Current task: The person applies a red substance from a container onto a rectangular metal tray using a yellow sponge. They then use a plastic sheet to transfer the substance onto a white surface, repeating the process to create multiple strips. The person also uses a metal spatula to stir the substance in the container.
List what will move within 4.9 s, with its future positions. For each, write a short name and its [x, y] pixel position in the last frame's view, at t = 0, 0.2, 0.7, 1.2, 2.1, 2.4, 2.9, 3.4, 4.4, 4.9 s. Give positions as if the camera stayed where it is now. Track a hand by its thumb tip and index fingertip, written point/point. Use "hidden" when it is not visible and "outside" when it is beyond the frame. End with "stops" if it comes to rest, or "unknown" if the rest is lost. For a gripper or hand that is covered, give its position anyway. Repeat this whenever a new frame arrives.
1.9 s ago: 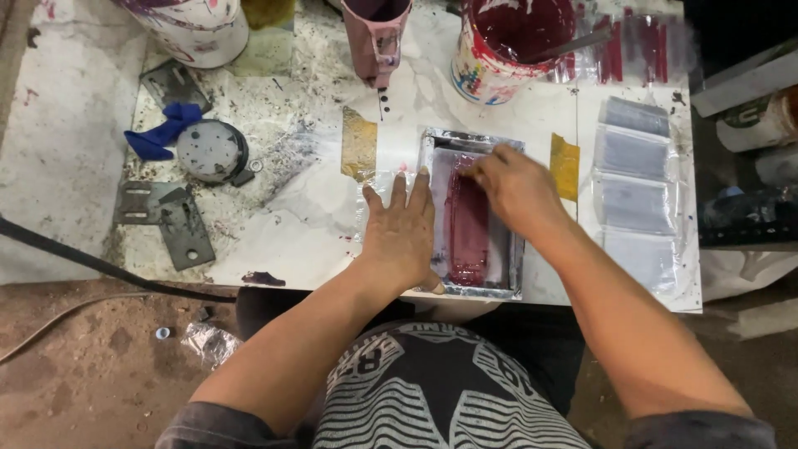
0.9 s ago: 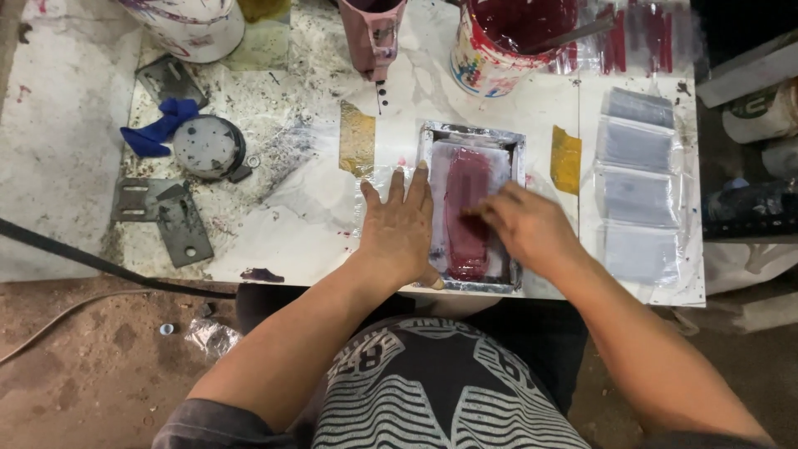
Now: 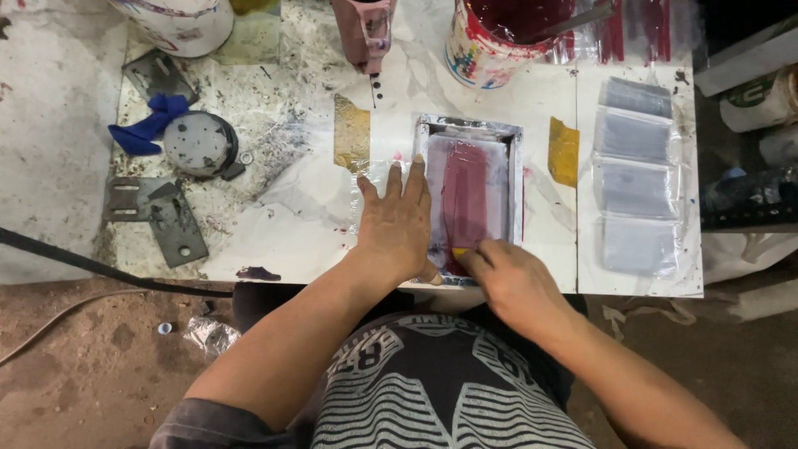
small yellow squeegee: [463, 253] [462, 254] [465, 153] [462, 241] [465, 257] [462, 261] [466, 270] stops
left hand: [434, 280]/[422, 184] [434, 281]/[421, 183] [435, 281]/[421, 184] [435, 280]/[422, 182] [435, 277]/[426, 180] [434, 278]/[425, 178] [432, 278]/[424, 175] [430, 275]/[423, 176] [431, 208]/[417, 191] [422, 205]/[406, 208]
right hand: [472, 270]/[466, 262] [473, 271]/[468, 262] [473, 159]/[474, 154] [476, 260]/[472, 255] [464, 277]/[466, 271] [465, 283]/[467, 279] [514, 356]/[526, 361] unknown

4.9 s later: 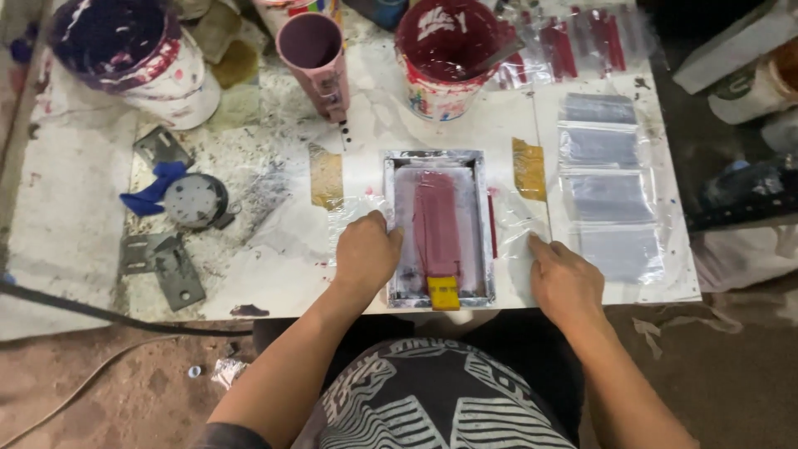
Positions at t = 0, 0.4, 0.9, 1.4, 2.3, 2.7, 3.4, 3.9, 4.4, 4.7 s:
rectangular metal screen-printing frame: [438, 228] [438, 226] [437, 222] [382, 219] [373, 229] stops
left hand: [397, 235]/[383, 239] [392, 235]/[382, 239] [388, 234]/[378, 238] [334, 231]/[324, 232] [325, 235]/[315, 238] [326, 236]/[318, 238] [329, 237]/[319, 241] [330, 238]/[321, 240] [334, 238]/[314, 240] [323, 243]/[308, 220]
right hand: [540, 259]/[531, 242] [541, 260]/[531, 242] [542, 261]/[533, 243] [540, 259]/[532, 241] [541, 259]/[531, 241] [540, 259]/[531, 243] [540, 260]/[531, 241] [541, 260]/[532, 241] [540, 252]/[542, 235] [394, 319]/[392, 290]

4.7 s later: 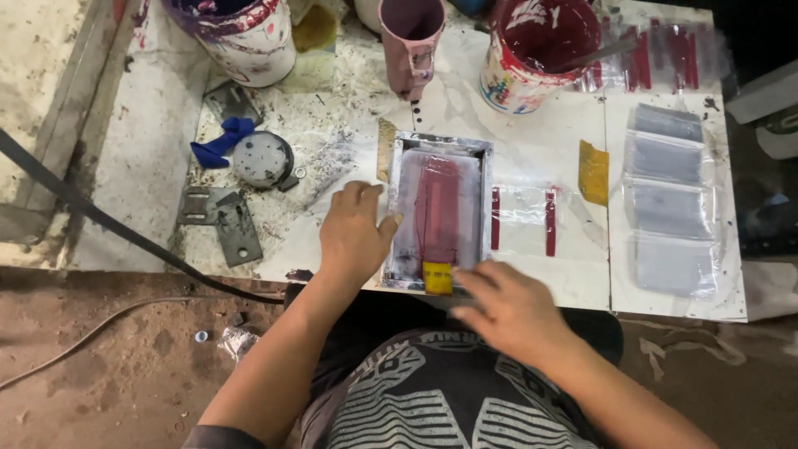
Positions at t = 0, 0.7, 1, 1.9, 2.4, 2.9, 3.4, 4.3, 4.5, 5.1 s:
small yellow squeegee: [436, 277] [441, 229] [433, 163] [435, 271] [441, 172] [441, 271] [440, 172] [430, 233] [430, 260] [450, 196]
left hand: [391, 218]/[376, 194] [410, 263]/[396, 211] [406, 285]/[391, 213] [400, 295]/[390, 215] [399, 295]/[389, 216] [400, 293]/[391, 214] [398, 292]/[390, 215] [398, 285]/[390, 215] stops
right hand: [456, 301]/[457, 273] [446, 232]/[444, 224] [441, 168]/[439, 157] [451, 281]/[455, 282] [449, 180]/[447, 169] [459, 288]/[457, 287] [450, 178]/[447, 172] [442, 246]/[448, 250] [444, 275]/[447, 277] [453, 206]/[454, 194]

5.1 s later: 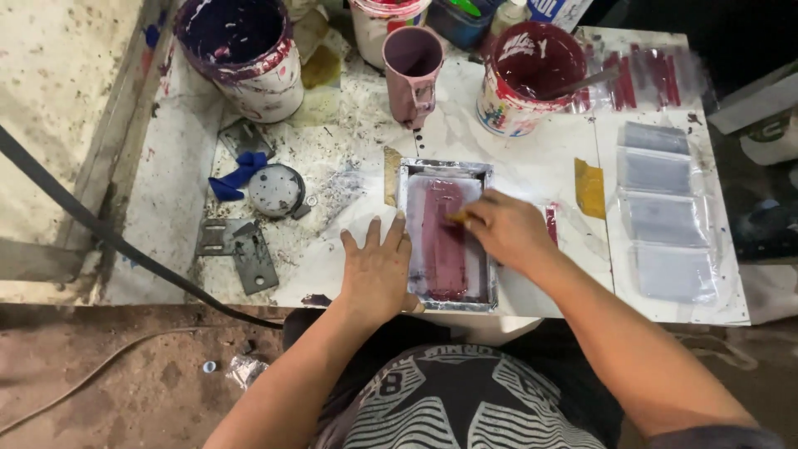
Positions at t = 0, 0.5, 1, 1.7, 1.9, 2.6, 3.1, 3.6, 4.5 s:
small yellow squeegee: [459, 217] [444, 195] [442, 296] [449, 184] [444, 212] [446, 288] [440, 209] [445, 196] [445, 289]
right hand: [463, 226]/[463, 215] [449, 204]/[453, 206] [460, 309]/[457, 309] [453, 190]/[458, 186] [451, 217]/[455, 220] [460, 292]/[463, 290] [445, 226]/[448, 223] [451, 203]/[456, 200] [452, 308]/[451, 306]

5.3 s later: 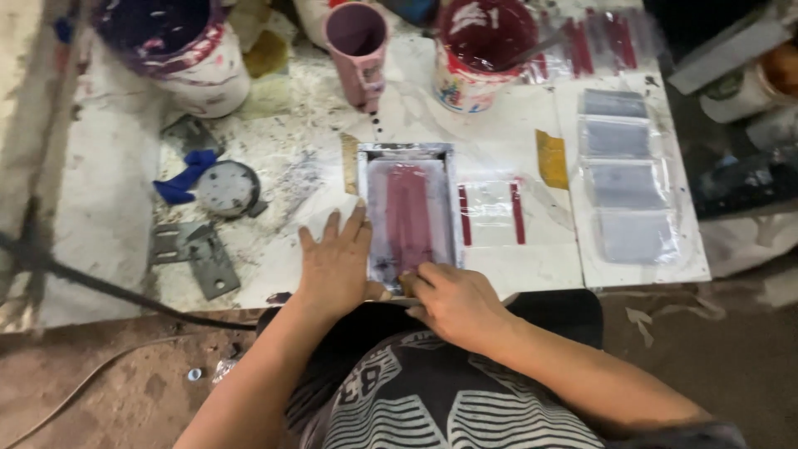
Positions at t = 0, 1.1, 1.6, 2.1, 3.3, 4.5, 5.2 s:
rectangular metal screen-printing frame: [410, 218] [410, 218] [410, 222] [407, 221] [372, 208] [256, 199] [273, 197]
small yellow squeegee: [409, 279] [272, 265] stops
left hand: [383, 294]/[367, 226] [371, 223]/[355, 215] [371, 226]/[354, 227] [366, 225]/[353, 229] [331, 220]/[319, 223] [200, 206]/[196, 217] [212, 202]/[213, 207]
right hand: [405, 311]/[414, 289] [573, 236]/[562, 222] stops

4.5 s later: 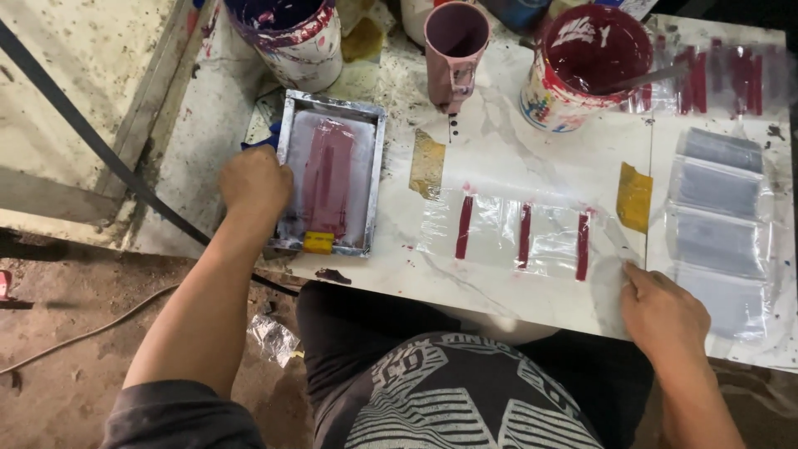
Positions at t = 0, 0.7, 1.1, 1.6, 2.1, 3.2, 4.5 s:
rectangular metal screen-printing frame: [327, 173] [342, 174] [345, 174] [344, 173] [340, 167] stops
clear plastic strip with red stripes: [521, 236] [521, 236] [521, 236] [521, 236] [521, 236] [508, 230] [508, 224]
left hand: [277, 170]/[271, 179] [288, 168]/[287, 173] [292, 167]/[290, 171] [298, 150]/[284, 159] [422, 206]/[418, 193] [428, 193]/[430, 197] [427, 188]/[430, 191]
right hand: [636, 285]/[626, 264] [635, 284]/[626, 266] [634, 286]/[626, 265] [634, 284]/[626, 263] [634, 266]/[635, 254] [629, 237]/[628, 235] [632, 213]/[618, 204]

